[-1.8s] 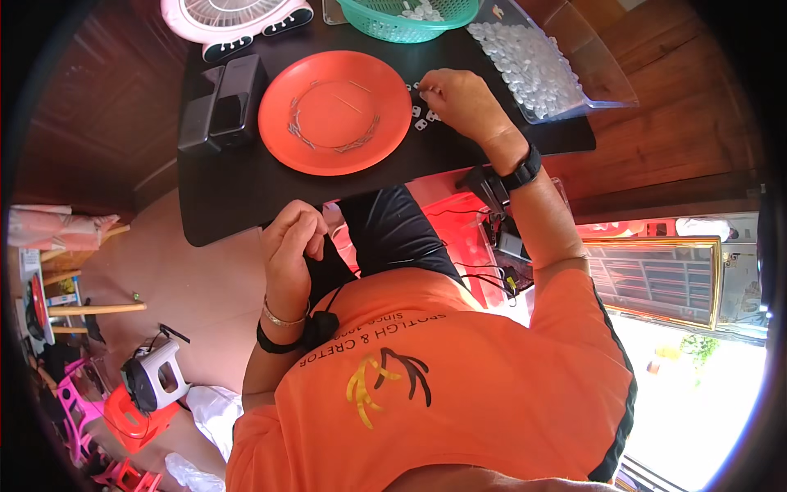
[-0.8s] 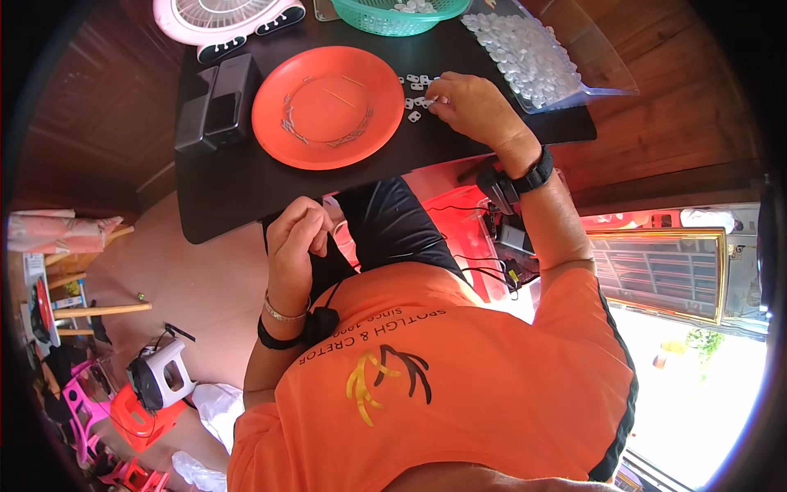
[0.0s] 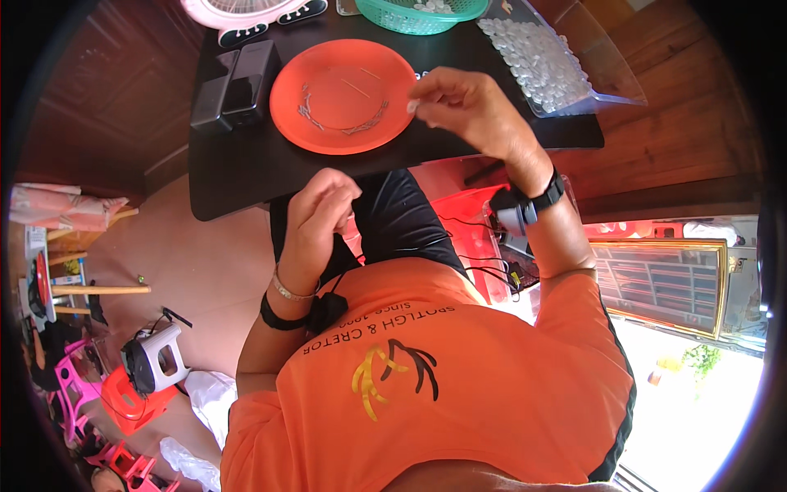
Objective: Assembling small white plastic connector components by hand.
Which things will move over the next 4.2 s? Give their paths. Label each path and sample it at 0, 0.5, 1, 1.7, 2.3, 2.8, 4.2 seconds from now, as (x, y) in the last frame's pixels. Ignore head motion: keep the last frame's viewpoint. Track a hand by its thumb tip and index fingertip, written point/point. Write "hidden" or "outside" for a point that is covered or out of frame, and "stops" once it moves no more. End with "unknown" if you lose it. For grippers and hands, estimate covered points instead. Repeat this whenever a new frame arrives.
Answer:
small white two-hole plastic insert: (412, 107) (375, 143) (338, 184) (333, 182) (334, 200) (325, 199) (336, 174)
left hand: (344, 189)/(354, 198) (343, 190)/(355, 208) (332, 182)/(343, 199) (327, 184)/(346, 197) (332, 201)/(340, 216) (318, 203)/(327, 215) (333, 174)/(343, 192)
right hand: (420, 110)/(410, 102) (365, 192)/(357, 183) (341, 178)/(335, 168) (350, 183)/(350, 180) (360, 205)/(343, 203) (359, 121)/(363, 119) (342, 161)/(349, 168)

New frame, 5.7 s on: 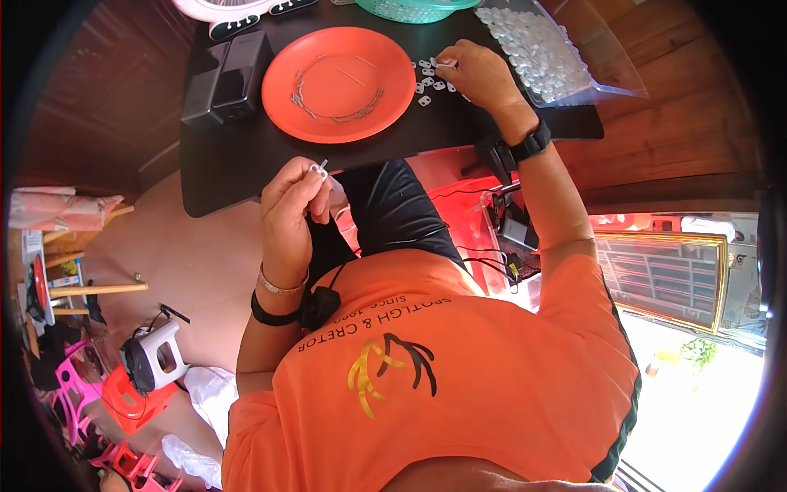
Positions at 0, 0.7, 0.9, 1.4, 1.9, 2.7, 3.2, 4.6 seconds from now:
small white two-hole plastic insert: (317, 171) (336, 167) (322, 166) (312, 172) (312, 170) (324, 173) (324, 170) hidden
thin metal pin: (323, 164) (345, 158) (328, 156) (317, 163) (315, 162) (329, 164) hidden hidden
white plastic connector housing: (438, 63) (369, 129) (337, 167) (329, 162) (330, 166) (335, 154) (332, 156) (325, 161)
left hand: (312, 170)/(321, 185) (329, 166)/(345, 180) (314, 169)/(333, 177) (301, 174)/(318, 188) (299, 171)/(317, 184) (318, 175)/(328, 189) (320, 172)/(331, 190) (318, 170)/(333, 180)
right hand: (438, 67)/(442, 61) (382, 126)/(365, 114) (348, 168)/(329, 159) (338, 164)/(330, 154) (343, 173)/(334, 161) (348, 148)/(341, 142) (344, 153)/(339, 151) (338, 181)/(327, 155)

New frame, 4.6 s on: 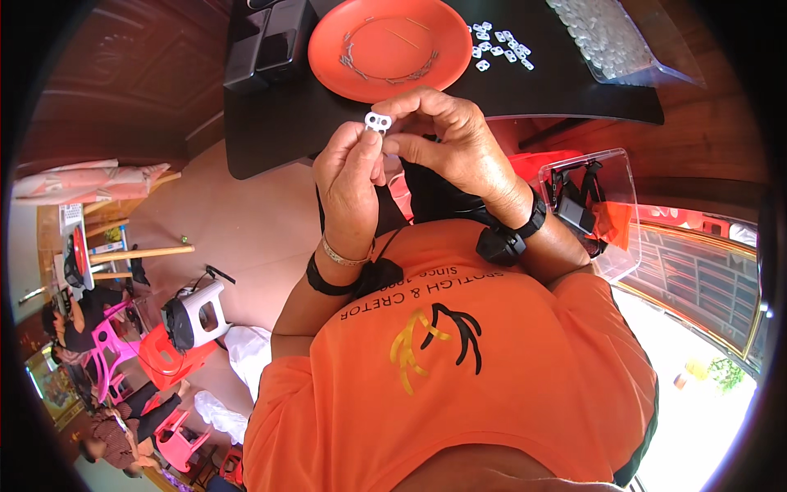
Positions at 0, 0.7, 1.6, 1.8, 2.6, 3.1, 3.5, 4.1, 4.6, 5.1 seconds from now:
white plastic connector housing: (378, 122) (379, 129) (383, 141) (384, 147) hidden hidden hidden hidden hidden hidden
small white two-hole plastic insert: hidden hidden hidden hidden hidden hidden (486, 17) (382, 79) (344, 89) (344, 91)
left hand: (370, 131)/(386, 142) (370, 128)/(386, 145) (363, 136)/(377, 163) (361, 142)/(377, 165) (347, 135)/(376, 150) (353, 138)/(377, 153) (351, 125)/(375, 140) (373, 81)/(395, 99) (339, 90)/(352, 107) (340, 95)/(345, 107)
right hand: (391, 142)/(380, 115) (385, 154)/(378, 122) (379, 160)/(379, 132) (378, 163)/(378, 134) outside (486, 28)/(482, 22) (488, 16)/(482, 6) (399, 85)/(400, 77) (383, 37)/(377, 31) (383, 18)/(384, 18)

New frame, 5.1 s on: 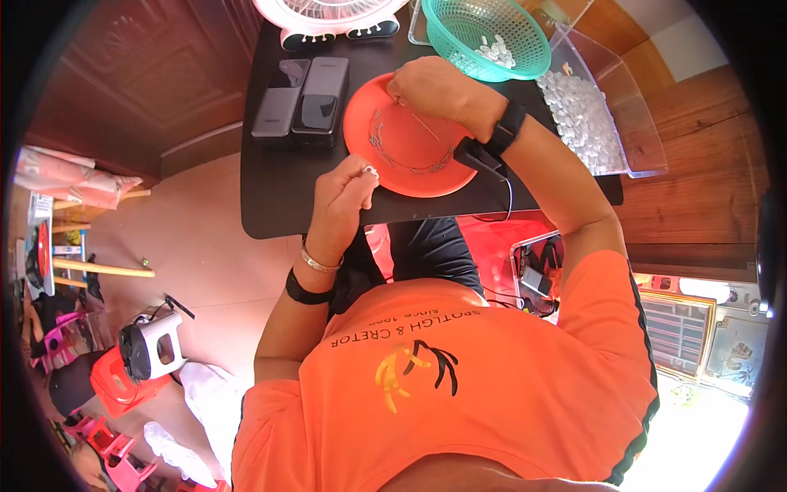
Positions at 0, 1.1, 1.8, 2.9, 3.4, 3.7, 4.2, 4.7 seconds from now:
small white two-hole plastic insert: (371, 171) (366, 167) (406, 170) (404, 179) (385, 168) (366, 162) (349, 165) (358, 164)
left hand: (368, 174)/(370, 186) (366, 171)/(369, 184) (403, 173)/(411, 187) (405, 182)/(404, 200) (389, 170)/(392, 186) (363, 164)/(370, 178) (345, 167)/(354, 178) (358, 165)/(364, 179)
right hand: (407, 96)/(407, 94) (434, 116)/(425, 102) (414, 153)/(414, 171) (407, 171)/(422, 177) (485, 33)/(487, 37) (483, 37)/(492, 37) (408, 92)/(404, 86) (387, 119)/(381, 113)

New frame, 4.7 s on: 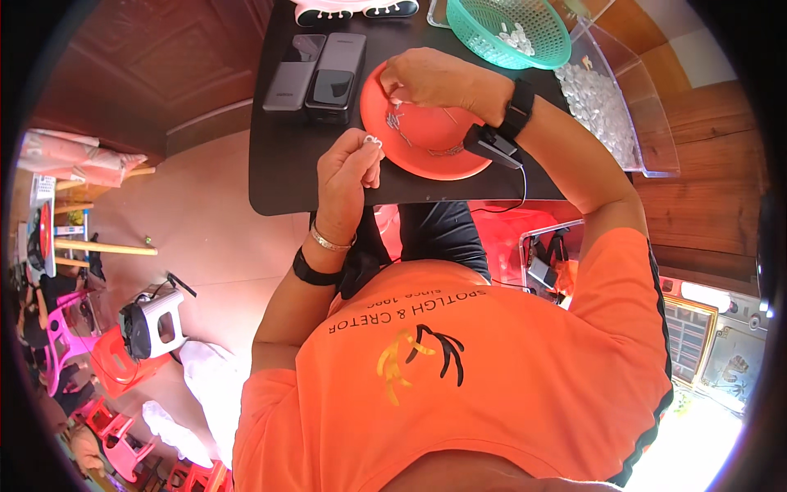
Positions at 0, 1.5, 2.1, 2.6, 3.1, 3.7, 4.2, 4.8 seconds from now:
small white two-hole plastic insert: (373, 141) (398, 132) (415, 105) (435, 125) (433, 138) (437, 145) (433, 143) (436, 153)
left hand: (372, 143)/(378, 157) (398, 136)/(405, 154) (414, 105)/(424, 121) (430, 126)/(446, 148) (430, 140)/(438, 160) (437, 150)/(435, 170) (435, 147)/(431, 168) (434, 154)/(426, 174)
right hand: (403, 98)/(397, 92) (434, 116)/(443, 111) (440, 118)/(442, 110) (450, 118)/(440, 126) (454, 119)/(443, 133) (448, 136)/(439, 144) (444, 135)/(439, 143) (450, 149)/(451, 153)

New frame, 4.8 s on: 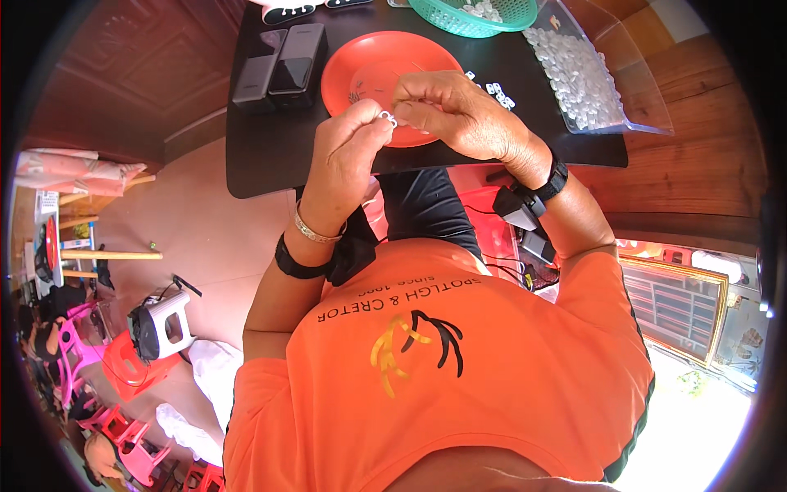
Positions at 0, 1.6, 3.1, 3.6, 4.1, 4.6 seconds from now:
small white two-hole plastic insert: (387, 118) (378, 115) (356, 110) (351, 112) (375, 85) (387, 97)
thin metal pin: hidden (384, 112) (364, 105) (359, 105) (384, 77) (389, 86)
white plastic connector housing: hidden hidden hidden outside (437, 31) (397, 93)
left hand: (384, 119)/(381, 140) (374, 117)/(378, 140) (351, 110)/(357, 129) (346, 114)/(351, 129) (370, 87)/(381, 112) (378, 95)/(394, 115)
right hand: (400, 111)/(404, 116) (391, 108)/(389, 112) (475, 2)/outside outside (447, 29)/(429, 19) (408, 103)/(392, 83)

